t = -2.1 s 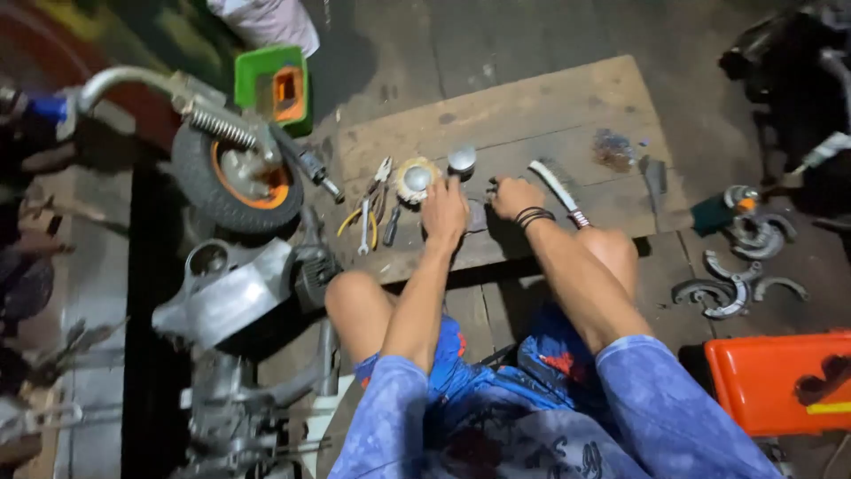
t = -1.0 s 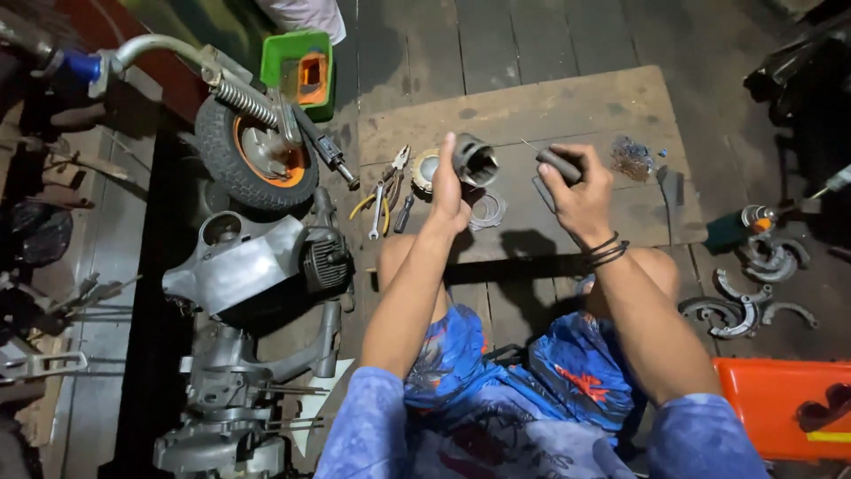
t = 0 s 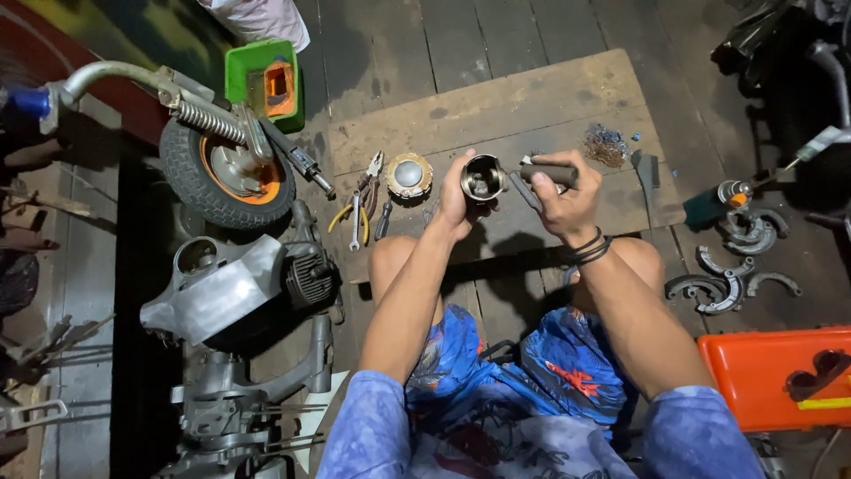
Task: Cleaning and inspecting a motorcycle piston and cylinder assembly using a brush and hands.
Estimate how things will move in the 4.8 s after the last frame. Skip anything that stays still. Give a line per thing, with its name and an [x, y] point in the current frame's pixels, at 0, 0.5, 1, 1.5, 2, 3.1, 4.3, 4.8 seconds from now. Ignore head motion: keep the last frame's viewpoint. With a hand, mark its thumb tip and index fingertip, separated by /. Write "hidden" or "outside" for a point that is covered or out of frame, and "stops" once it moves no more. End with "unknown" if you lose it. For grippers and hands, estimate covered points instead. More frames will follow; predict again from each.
metal piston: [483, 178] [484, 186] [483, 169] [453, 174] [341, 201] [476, 173] [517, 176] [511, 175]
dark cylindrical piston pin: [548, 174] [546, 178] [530, 156] [516, 212] [519, 206] stops
small dark-handled cleaning tool: hidden hidden hidden hidden hidden [536, 125] [534, 172] [529, 168]
left hand: [471, 145]/[498, 172] [475, 145]/[492, 170] [466, 146]/[450, 161] [441, 152]/[434, 160] [315, 193]/[316, 206] [458, 140]/[478, 153] [507, 145]/[523, 161] [506, 143]/[525, 160]
right hand: [538, 171]/[539, 162] [537, 177]/[538, 170] [517, 151]/[521, 153] [513, 215]/[511, 205] [464, 219]/[466, 210] [545, 130]/[539, 128] [540, 178]/[545, 184] [536, 172]/[532, 168]

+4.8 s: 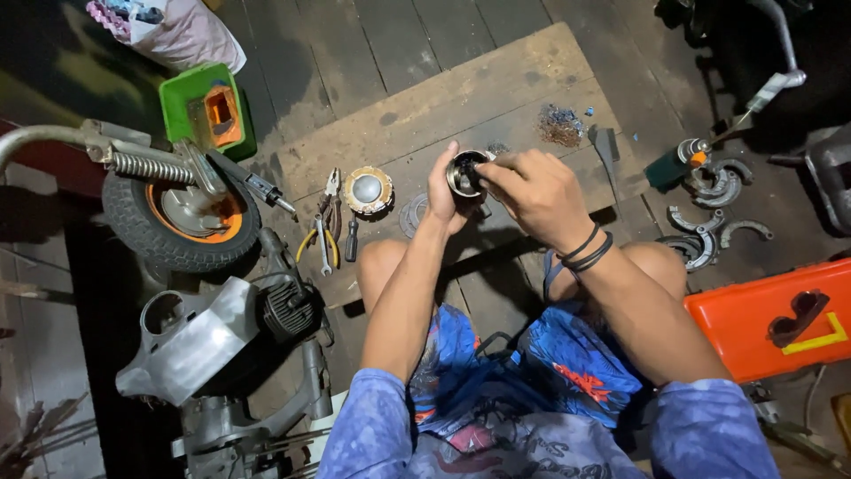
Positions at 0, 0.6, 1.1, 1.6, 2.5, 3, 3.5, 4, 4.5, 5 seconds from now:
metal piston: [468, 174] [462, 177] [455, 175] [451, 179] [450, 182] [451, 185] [446, 187] [439, 185] [448, 185] [447, 183]
small dark-handled cleaning tool: [479, 173] [472, 181] [463, 176] [458, 184] [458, 181] [465, 191] [464, 198] [466, 197] [458, 200] [460, 202]
left hand: [456, 143]/[479, 157] [446, 143]/[468, 157] [443, 142]/[460, 160] [438, 147]/[455, 164] [435, 148]/[466, 150] [434, 151]/[462, 150] [429, 156]/[454, 151] [419, 156]/[446, 149] [426, 152]/[450, 146] [428, 152]/[451, 148]
right hand: [486, 176]/[482, 172] [470, 200]/[476, 191] [468, 182]/[471, 173] [461, 186]/[464, 180] [465, 188]/[460, 181] [469, 188]/[469, 188] [469, 196]/[467, 196] [471, 198]/[468, 196] [458, 203]/[462, 197] [461, 208]/[465, 202]

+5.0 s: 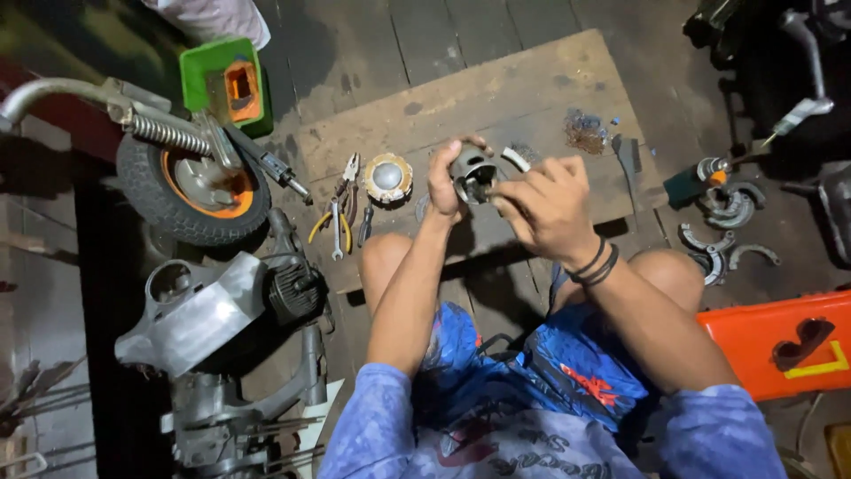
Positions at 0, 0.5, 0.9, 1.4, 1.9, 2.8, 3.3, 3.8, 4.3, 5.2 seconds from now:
small dark-handled cleaning tool: [492, 193] [491, 189] [495, 189] [499, 185] [502, 185] [500, 183] [499, 184] [492, 179] [497, 182] [502, 174]
left hand: [458, 143]/[480, 141] [459, 142]/[482, 141] [463, 142]/[484, 143] [459, 139]/[481, 141] [466, 137]/[484, 140] [463, 136]/[480, 140] [458, 138]/[479, 140] [453, 141]/[482, 143] [463, 143]/[484, 145] [468, 141]/[481, 161]
right hand: [494, 198]/[497, 193] [493, 195]/[494, 187] [496, 192]/[495, 184] [502, 190]/[505, 182] [504, 188]/[512, 181] [504, 189]/[508, 181] [503, 189]/[507, 181] [494, 187]/[497, 179] [494, 183]/[502, 178] [503, 177]/[507, 172]

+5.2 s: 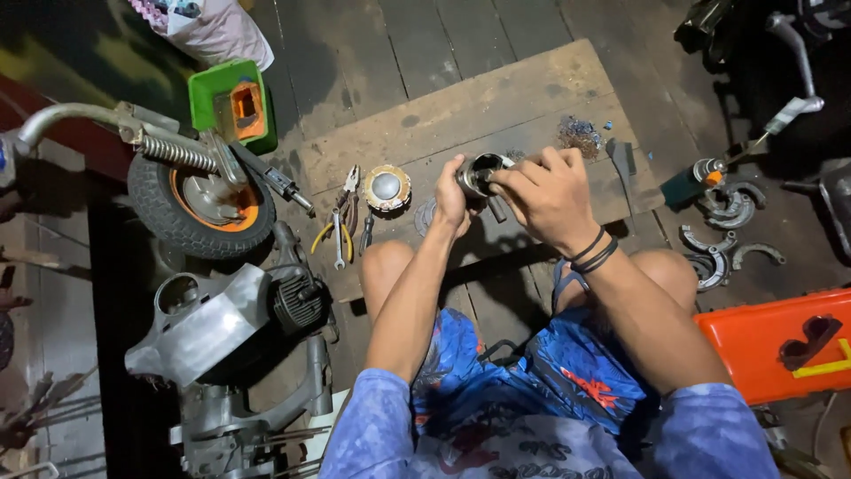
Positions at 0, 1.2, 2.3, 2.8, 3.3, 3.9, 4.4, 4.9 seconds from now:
small dark-handled cleaning tool: [492, 180] [499, 165] [502, 170] [502, 168] [502, 168] [507, 171] [538, 160] [508, 168]
right hand: [492, 183]/[497, 178] [501, 164]/[508, 161] [514, 177]/[519, 181] [519, 173]/[524, 178] [517, 172]/[516, 172] [520, 178]/[526, 180] [539, 159]/[551, 171] [511, 176]/[515, 171]

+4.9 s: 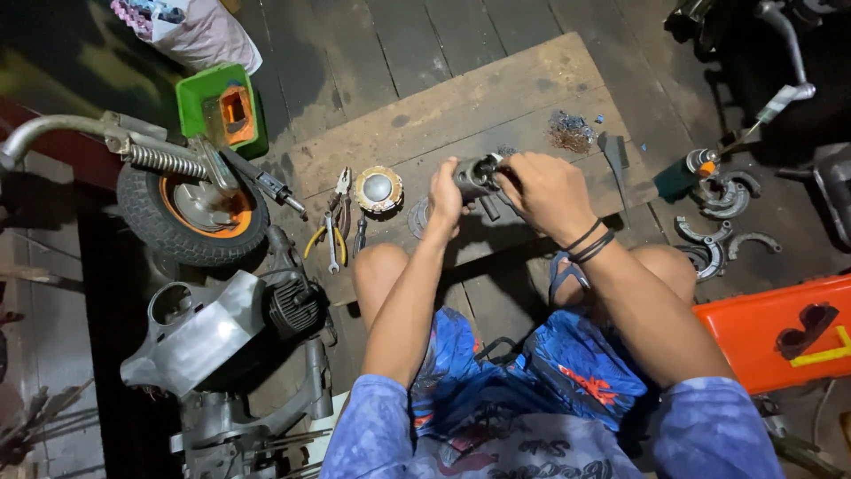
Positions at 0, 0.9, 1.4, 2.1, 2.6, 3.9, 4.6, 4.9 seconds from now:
small dark-handled cleaning tool: [499, 168] [502, 160] [497, 160] [492, 163] [487, 165] [493, 164] [520, 161] [513, 168]
left hand: [459, 154]/[469, 170] [445, 159]/[458, 162] [446, 153]/[456, 165] [448, 157]/[461, 158] [446, 155]/[460, 162] [474, 166]/[484, 191] [469, 152]/[499, 177] [469, 153]/[501, 191]
right hand: [503, 176]/[506, 171] [510, 171]/[521, 181] [503, 166]/[501, 159] [501, 168]/[509, 174] [491, 169]/[502, 175] [500, 177]/[508, 175] [524, 160]/[527, 152] [512, 180]/[523, 178]

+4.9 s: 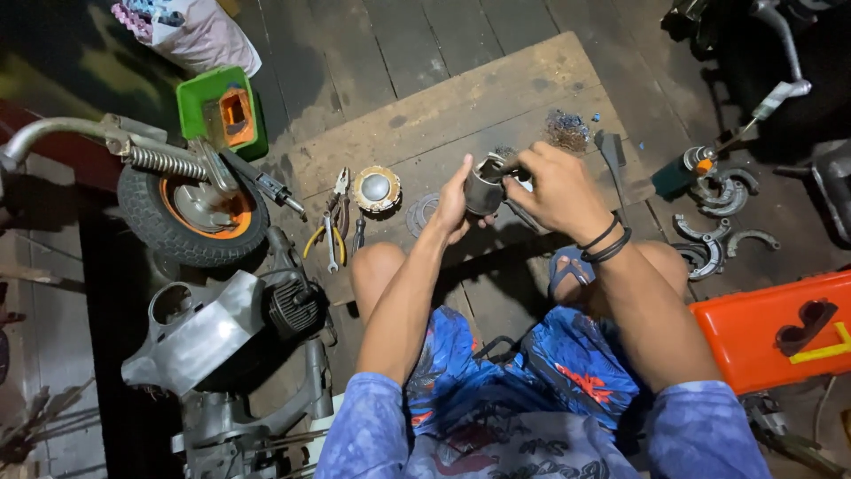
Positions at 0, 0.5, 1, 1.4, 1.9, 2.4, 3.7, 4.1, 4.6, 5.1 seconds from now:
metal piston: [484, 186] [486, 188] [484, 189] [487, 194] [469, 185] [463, 182] [474, 188] [472, 187] [476, 190] [469, 188]
small dark-handled cleaning tool: [509, 166] [521, 150] [523, 151] [525, 150] [506, 159] [499, 160] [503, 161] [498, 161] [494, 159] [489, 162]
left hand: [465, 152]/[498, 190] [472, 153]/[501, 190] [477, 160]/[498, 171] [503, 176]/[496, 164] [486, 167]/[478, 163] [482, 164]/[472, 160] [487, 166]/[483, 159] [485, 166]/[479, 161] [482, 162]/[479, 161] [476, 163]/[470, 161]
right hand: [508, 178]/[519, 176] [520, 150]/[525, 151] [526, 152]/[525, 136] [520, 149]/[526, 141] [503, 162]/[527, 139] [498, 165]/[498, 152] [506, 154]/[503, 148] [502, 160]/[503, 151] [495, 164]/[499, 152] [488, 167]/[492, 155]

